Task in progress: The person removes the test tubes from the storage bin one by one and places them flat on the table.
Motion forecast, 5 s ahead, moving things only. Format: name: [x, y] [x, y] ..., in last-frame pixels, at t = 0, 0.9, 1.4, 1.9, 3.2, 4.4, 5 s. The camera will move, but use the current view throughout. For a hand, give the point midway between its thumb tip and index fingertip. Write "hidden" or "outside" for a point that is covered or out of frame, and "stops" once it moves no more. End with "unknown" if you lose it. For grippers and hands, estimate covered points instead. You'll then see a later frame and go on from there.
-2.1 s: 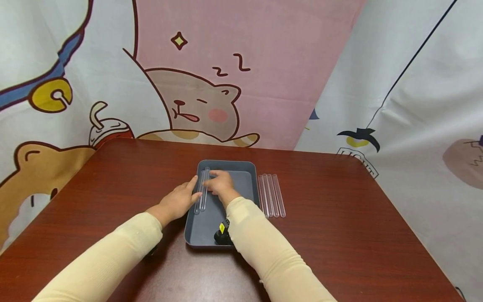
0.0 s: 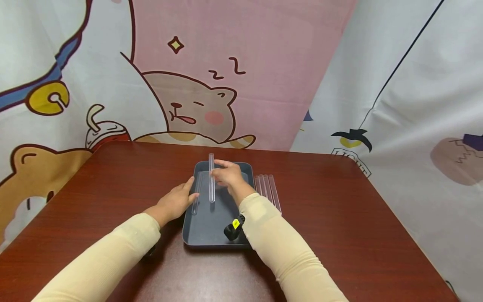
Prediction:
clear test tube: [212, 178] [230, 169] [242, 168] [256, 169] [278, 185] [280, 192] [280, 194]
right hand: [216, 167] [236, 159] [248, 157] [262, 158] [284, 174] [285, 182] [284, 185]

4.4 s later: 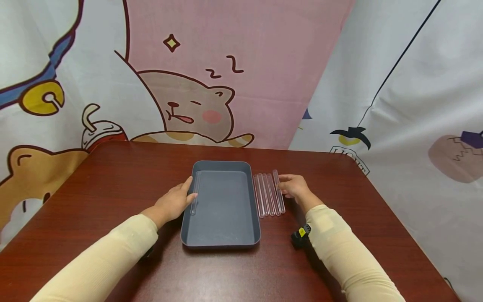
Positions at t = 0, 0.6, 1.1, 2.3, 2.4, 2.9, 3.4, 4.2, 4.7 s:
right hand: [283, 181] [282, 184] [282, 185] [284, 183] [284, 182] [282, 165] [272, 160] [244, 159] [228, 158]

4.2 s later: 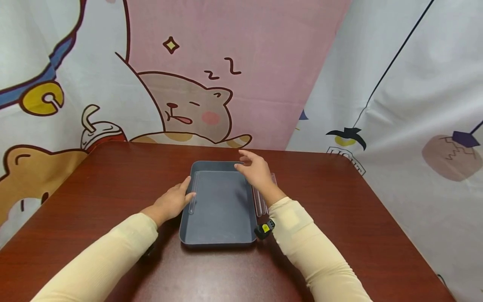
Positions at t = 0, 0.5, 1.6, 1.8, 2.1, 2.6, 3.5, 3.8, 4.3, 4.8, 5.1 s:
right hand: [242, 158] [226, 157] [209, 166] [208, 167] [206, 170] [203, 174] [201, 178] stops

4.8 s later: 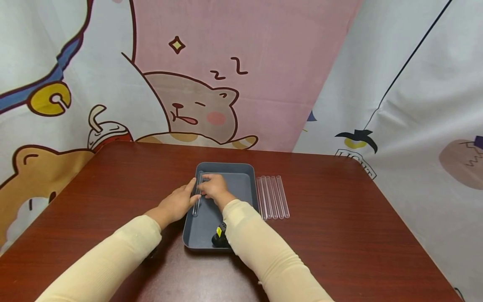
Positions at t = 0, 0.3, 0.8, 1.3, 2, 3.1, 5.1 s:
clear test tube: [198, 194] [198, 194] [198, 193] [200, 191] [206, 186] [220, 171] [274, 174]
right hand: [204, 181] [204, 181] [204, 181] [205, 179] [211, 173] [225, 158] [280, 161]

